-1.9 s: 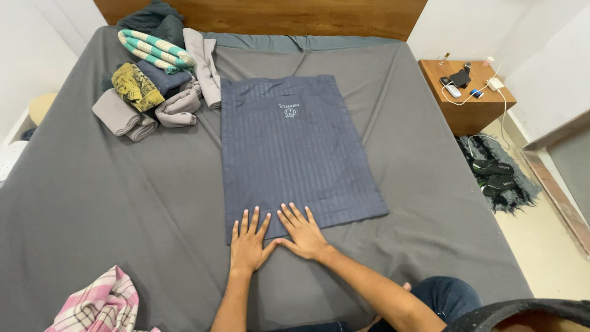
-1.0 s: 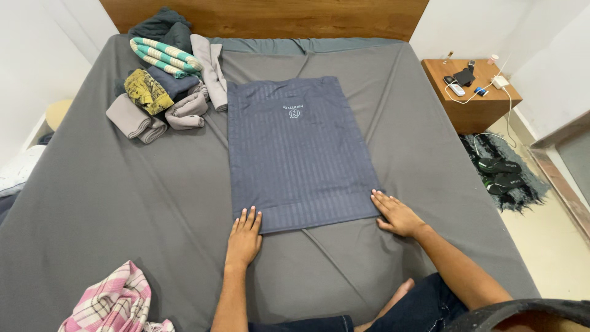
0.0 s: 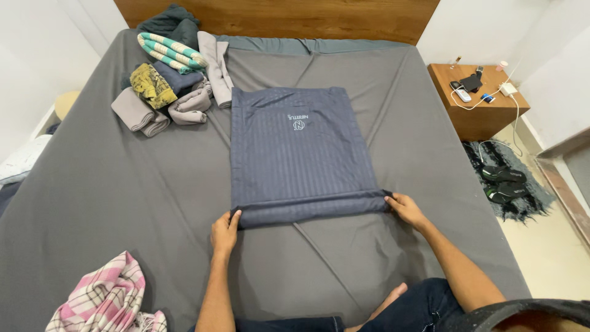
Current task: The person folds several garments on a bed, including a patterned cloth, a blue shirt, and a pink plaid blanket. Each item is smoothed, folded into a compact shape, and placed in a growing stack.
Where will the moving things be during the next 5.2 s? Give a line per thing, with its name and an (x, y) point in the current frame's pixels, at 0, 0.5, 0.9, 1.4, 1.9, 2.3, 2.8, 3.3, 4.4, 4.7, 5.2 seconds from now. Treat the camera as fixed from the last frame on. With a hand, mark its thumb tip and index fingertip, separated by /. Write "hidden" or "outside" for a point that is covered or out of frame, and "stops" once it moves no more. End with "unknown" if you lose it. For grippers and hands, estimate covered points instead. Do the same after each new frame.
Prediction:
left hand: (239, 212)/(236, 215) (237, 215)/(233, 221) (233, 213)/(228, 211) (285, 232)/(275, 205) (268, 227)/(263, 205) (257, 227)/(258, 206) (252, 230)/(253, 228) (242, 206)/(237, 216) (249, 221)/(231, 204) (249, 224)/(232, 201) (285, 227)/(273, 201)
right hand: (385, 197)/(385, 206) (380, 200)/(390, 206) (384, 198)/(394, 187) (287, 237)/(286, 210) (372, 215)/(372, 193) (381, 210)/(368, 193) (393, 212)/(384, 210) (386, 192)/(384, 194) (383, 205)/(393, 197) (382, 203)/(393, 186) (283, 236)/(285, 206)

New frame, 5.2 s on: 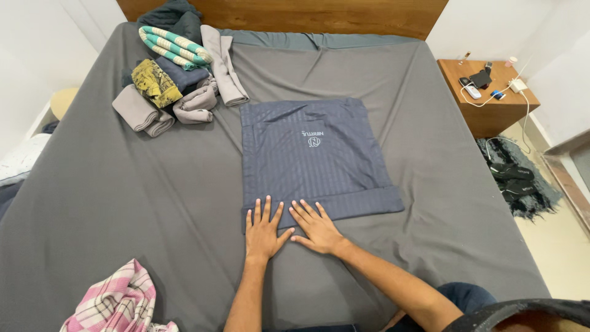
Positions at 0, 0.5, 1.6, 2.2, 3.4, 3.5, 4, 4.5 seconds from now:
left hand: (293, 229)/(280, 202) (278, 227)/(259, 202) (256, 222)/(253, 218) (247, 211)/(240, 208) (296, 227)/(286, 201) (295, 227)/(283, 200) (284, 225)/(268, 201) (264, 217)/(267, 202)
right hand: (292, 238)/(293, 207) (375, 215)/(380, 189) (401, 205)/(394, 203) (393, 199)/(399, 194) (297, 234)/(298, 204) (306, 230)/(308, 200) (361, 214)/(368, 188) (387, 206)/(377, 189)

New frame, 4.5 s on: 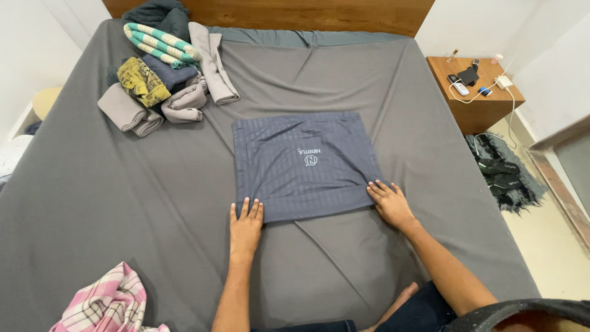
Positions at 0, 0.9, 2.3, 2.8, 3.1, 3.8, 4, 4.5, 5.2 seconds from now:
blue striped cloth with white logo: (307, 167) (308, 172) (307, 171) (307, 170) (311, 176) (310, 181) (313, 179) stops
left hand: (256, 217)/(259, 202) (242, 200)/(233, 201) (271, 218)/(259, 194) (252, 212)/(256, 195) (247, 214)/(253, 208) (240, 199)/(229, 199) (253, 198)/(243, 189) (284, 218)/(278, 193) (282, 219)/(271, 192)
right hand: (378, 205)/(368, 188) (385, 188)/(388, 190) (360, 211)/(360, 186) (379, 203)/(370, 182) (393, 201)/(382, 196) (383, 193)/(389, 188) (380, 190)/(387, 171) (296, 215)/(295, 190) (291, 227)/(292, 199)

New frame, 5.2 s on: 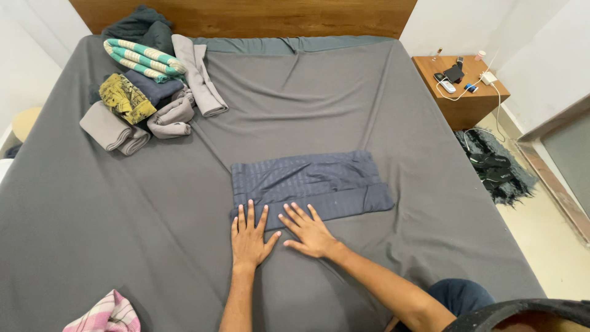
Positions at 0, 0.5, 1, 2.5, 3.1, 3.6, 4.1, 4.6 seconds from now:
blue striped cloth with white logo: (309, 189) (311, 190) (310, 203) (305, 210) (305, 211) (309, 211) stops
left hand: (279, 233)/(265, 207) (251, 224)/(229, 216) (236, 244)/(225, 239) (235, 256)/(227, 255) (236, 254)/(230, 258) (236, 256)/(227, 255) (238, 256)/(229, 256) (264, 263)/(246, 238)
right hand: (289, 240)/(288, 211) (389, 199)/(394, 185) (394, 207)/(399, 205) (389, 212)/(392, 210) (385, 211)/(388, 210) (388, 215)/(393, 214) (389, 219)/(395, 217) (390, 215)/(397, 217)

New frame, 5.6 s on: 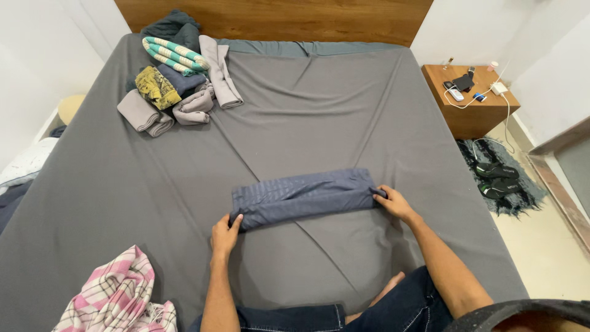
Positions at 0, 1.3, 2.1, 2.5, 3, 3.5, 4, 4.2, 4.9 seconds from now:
blue striped cloth with white logo: (306, 197) (302, 197) (304, 197) (309, 201) (305, 204) (313, 201) (309, 205) (310, 204) (324, 201)
left hand: (241, 215)/(233, 215) (274, 228)/(261, 205) (263, 227)/(259, 206) (252, 224)/(252, 217) (237, 212)/(225, 205) (267, 226)/(262, 204) (242, 225)/(249, 207) (241, 224)/(225, 209) (267, 203)/(267, 199)
right hand: (373, 196)/(374, 193) (312, 217)/(316, 191) (368, 204)/(358, 187) (378, 196)/(374, 195) (371, 191)/(379, 175) (286, 224)/(284, 197) (378, 204)/(364, 183) (336, 205)/(334, 176) (300, 194)/(289, 184)

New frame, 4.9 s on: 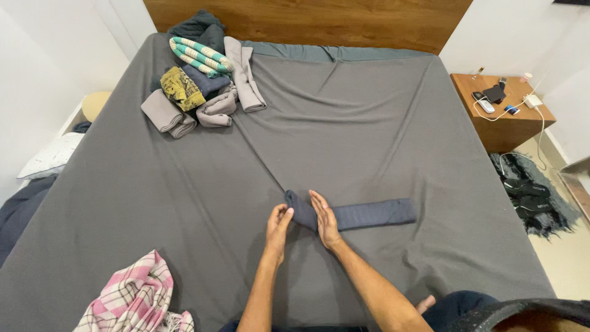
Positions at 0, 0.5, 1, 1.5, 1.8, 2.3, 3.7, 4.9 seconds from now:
blue striped cloth with white logo: (350, 216) (354, 213) (360, 216) (374, 206) (393, 213) (380, 210) (192, 128) (192, 128)
pink plaid blanket: (134, 298) (134, 298) (134, 298) (134, 298) (134, 298) (134, 298) (134, 298) outside
left hand: (290, 211)/(289, 207) (347, 229)/(339, 204) (323, 222)/(301, 207) (361, 205)/(352, 191) (393, 212)/(388, 195) (387, 214)/(383, 195) (208, 195)/(206, 195) (164, 261)/(151, 253)
right hand: (324, 205)/(312, 193) (392, 210)/(382, 202) (342, 236)/(342, 207) (369, 206)/(377, 202) (410, 210)/(414, 212) (387, 210)/(394, 196) (205, 98)/(189, 83) (364, 242)/(358, 220)

